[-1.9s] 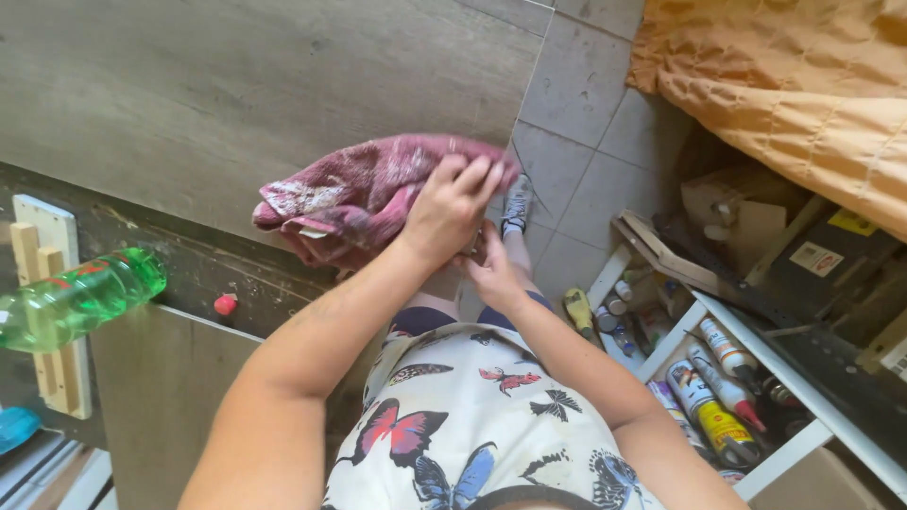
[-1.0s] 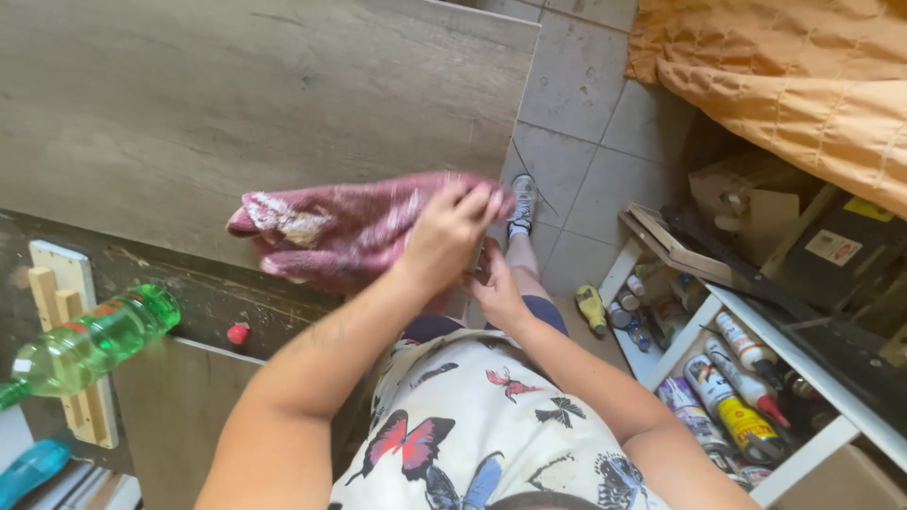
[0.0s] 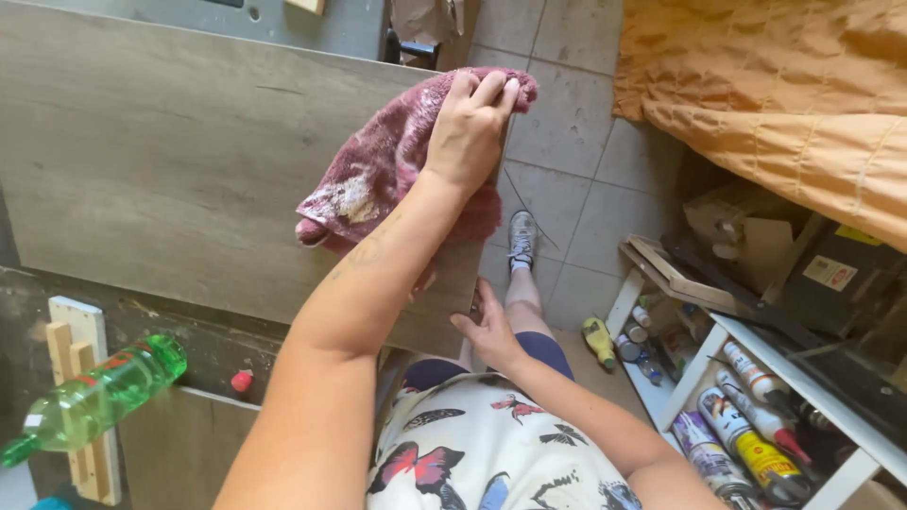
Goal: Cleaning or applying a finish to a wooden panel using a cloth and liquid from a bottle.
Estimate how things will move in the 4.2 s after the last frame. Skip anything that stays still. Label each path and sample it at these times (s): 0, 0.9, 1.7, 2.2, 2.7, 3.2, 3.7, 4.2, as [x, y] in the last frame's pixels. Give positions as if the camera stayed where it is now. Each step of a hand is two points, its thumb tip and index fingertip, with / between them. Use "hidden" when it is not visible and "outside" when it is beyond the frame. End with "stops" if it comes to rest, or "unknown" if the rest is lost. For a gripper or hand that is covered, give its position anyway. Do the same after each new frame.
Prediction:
stained pink cloth: [394, 163] [365, 220] [345, 258] [336, 284] [324, 286] [306, 288] [292, 287] [303, 262]
left hand: [499, 119]/[513, 92] [478, 235]/[492, 212] [454, 303]/[464, 291] [451, 351]/[454, 346] [411, 351]/[416, 344] [391, 348]/[397, 345] [384, 344]/[391, 339] [414, 260]/[430, 235]
right hand: [449, 312]/[460, 269] [465, 296]/[461, 271] [520, 287]/[458, 273] [513, 287]/[455, 267] [464, 292]/[469, 264] [463, 295]/[470, 263] [474, 283]/[474, 259] [496, 179]/[497, 182]

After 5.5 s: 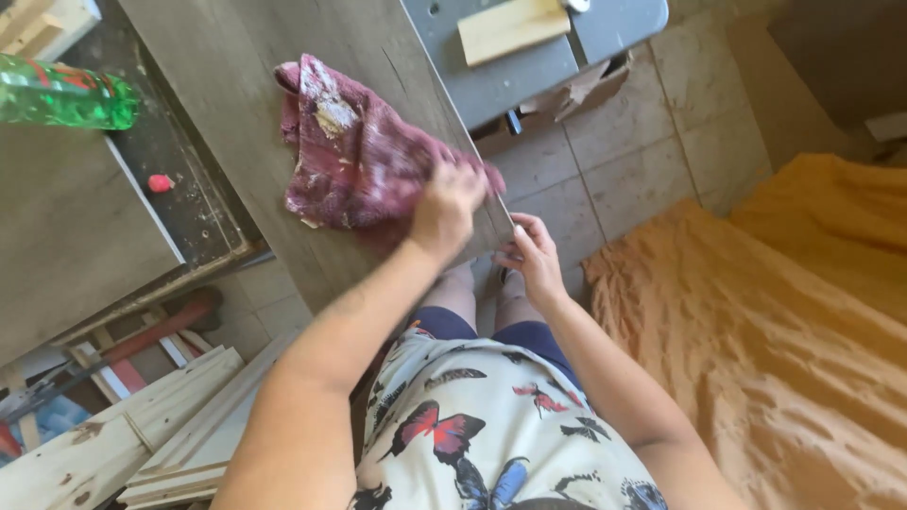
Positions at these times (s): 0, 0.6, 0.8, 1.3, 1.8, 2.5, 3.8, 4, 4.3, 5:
stained pink cloth: [363, 153] [339, 145] [307, 124] [303, 102] [289, 75] outside outside [276, 37] [264, 50] [324, 213]
left hand: [465, 185]/[481, 169] [426, 97]/[443, 102] [418, 72]/[418, 83] [393, 34]/[401, 24] outside outside outside outside [363, 19]/[376, 14] [270, 223]/[269, 205]
right hand: [516, 229]/[511, 217] [501, 224]/[504, 222] [491, 219]/[506, 198] [416, 168]/[439, 105] [407, 152]/[434, 88] [409, 151]/[438, 86] [415, 155]/[444, 91] [413, 157]/[444, 95] [429, 136]/[445, 88] [340, 151]/[341, 150]

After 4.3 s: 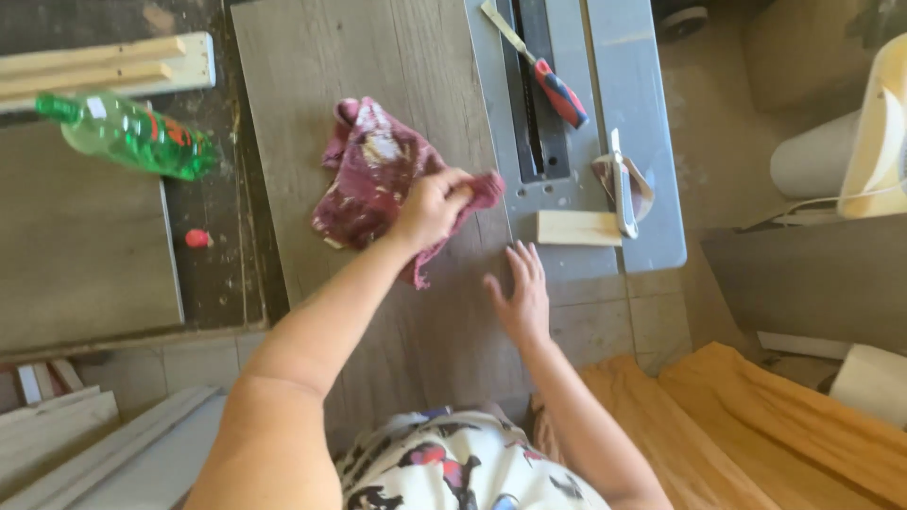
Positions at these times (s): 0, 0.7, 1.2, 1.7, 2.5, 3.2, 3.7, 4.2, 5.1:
stained pink cloth: [383, 181] [414, 350] [369, 330] [382, 305] [338, 321] [328, 186] [333, 146] [316, 107] [352, 23]
left hand: [475, 191]/[485, 190] [356, 343]/[358, 324] [312, 408]/[318, 405] [309, 408]/[358, 392] [294, 415]/[348, 391] [302, 393]/[308, 390] [334, 297]/[320, 286] [316, 292]/[309, 287] [316, 293]/[314, 287]
right hand: [483, 283]/[508, 250] [453, 305]/[460, 308] [320, 360]/[309, 359] [370, 408]/[338, 391] [335, 399]/[319, 399] [302, 244]/[283, 228] [300, 216]/[269, 188] [269, 160]/[246, 135] [259, 31]/outside

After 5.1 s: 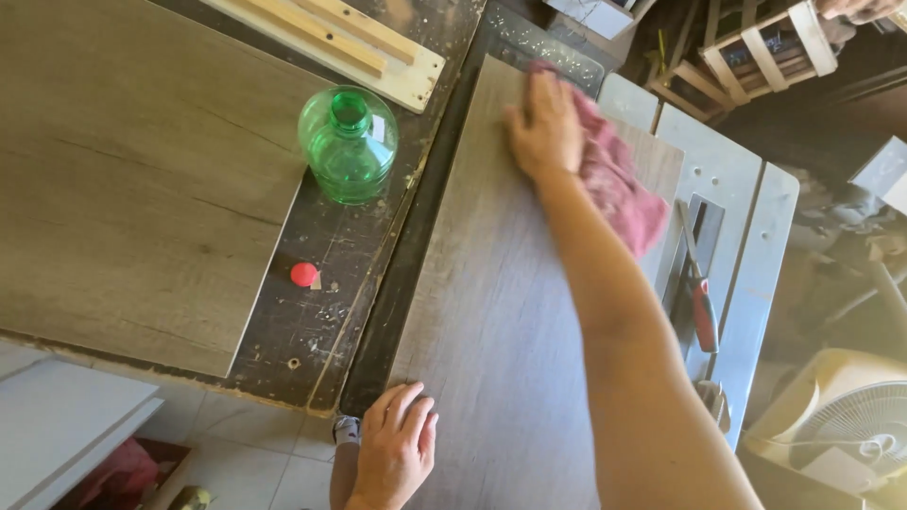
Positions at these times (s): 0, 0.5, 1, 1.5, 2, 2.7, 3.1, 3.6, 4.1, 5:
stained pink cloth: [609, 170] [645, 195] [653, 202] [669, 222] [671, 232] [687, 238] [659, 222] [598, 169] [584, 165] [489, 402]
left hand: [432, 415]/[430, 405] [437, 414]/[429, 405] [437, 414]/[426, 404] [438, 416]/[426, 404] [436, 417]/[424, 406] [436, 416]/[425, 405] [438, 416]/[429, 407] [438, 417]/[432, 406] [436, 415]/[432, 409] [294, 481]/[301, 472]
right hand: [508, 107]/[531, 79] [546, 114]/[577, 86] [568, 126]/[605, 101] [587, 131]/[634, 117] [586, 145]/[641, 133] [622, 156]/[673, 154] [558, 136]/[613, 121] [475, 93]/[524, 59] [445, 152]/[467, 93] outside/[362, 452]

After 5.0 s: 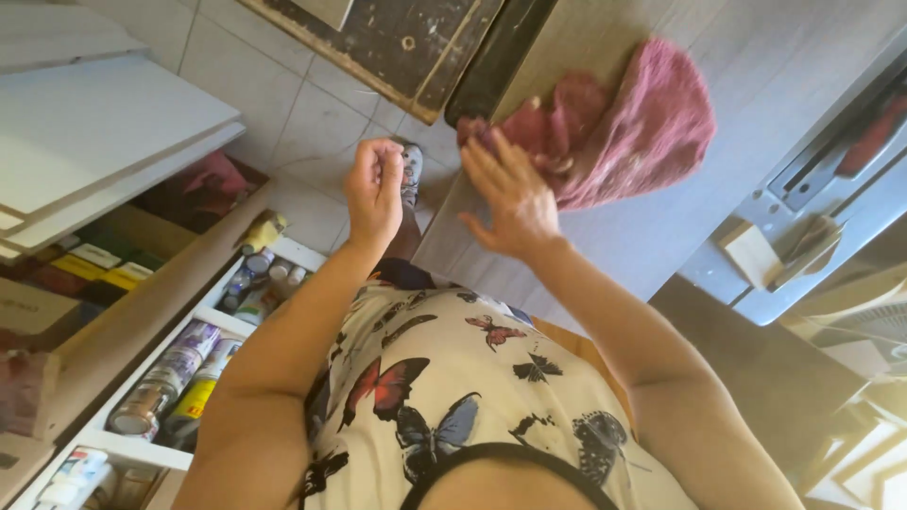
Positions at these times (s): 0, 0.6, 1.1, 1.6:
stained pink cloth: [612, 130] [524, 267] [454, 142] outside
left hand: [395, 152]/[400, 148] [416, 316]/[427, 302] unknown
right hand: [456, 212]/[462, 149] [440, 333]/[447, 299] [588, 307]/[634, 294] [604, 342]/[607, 337]

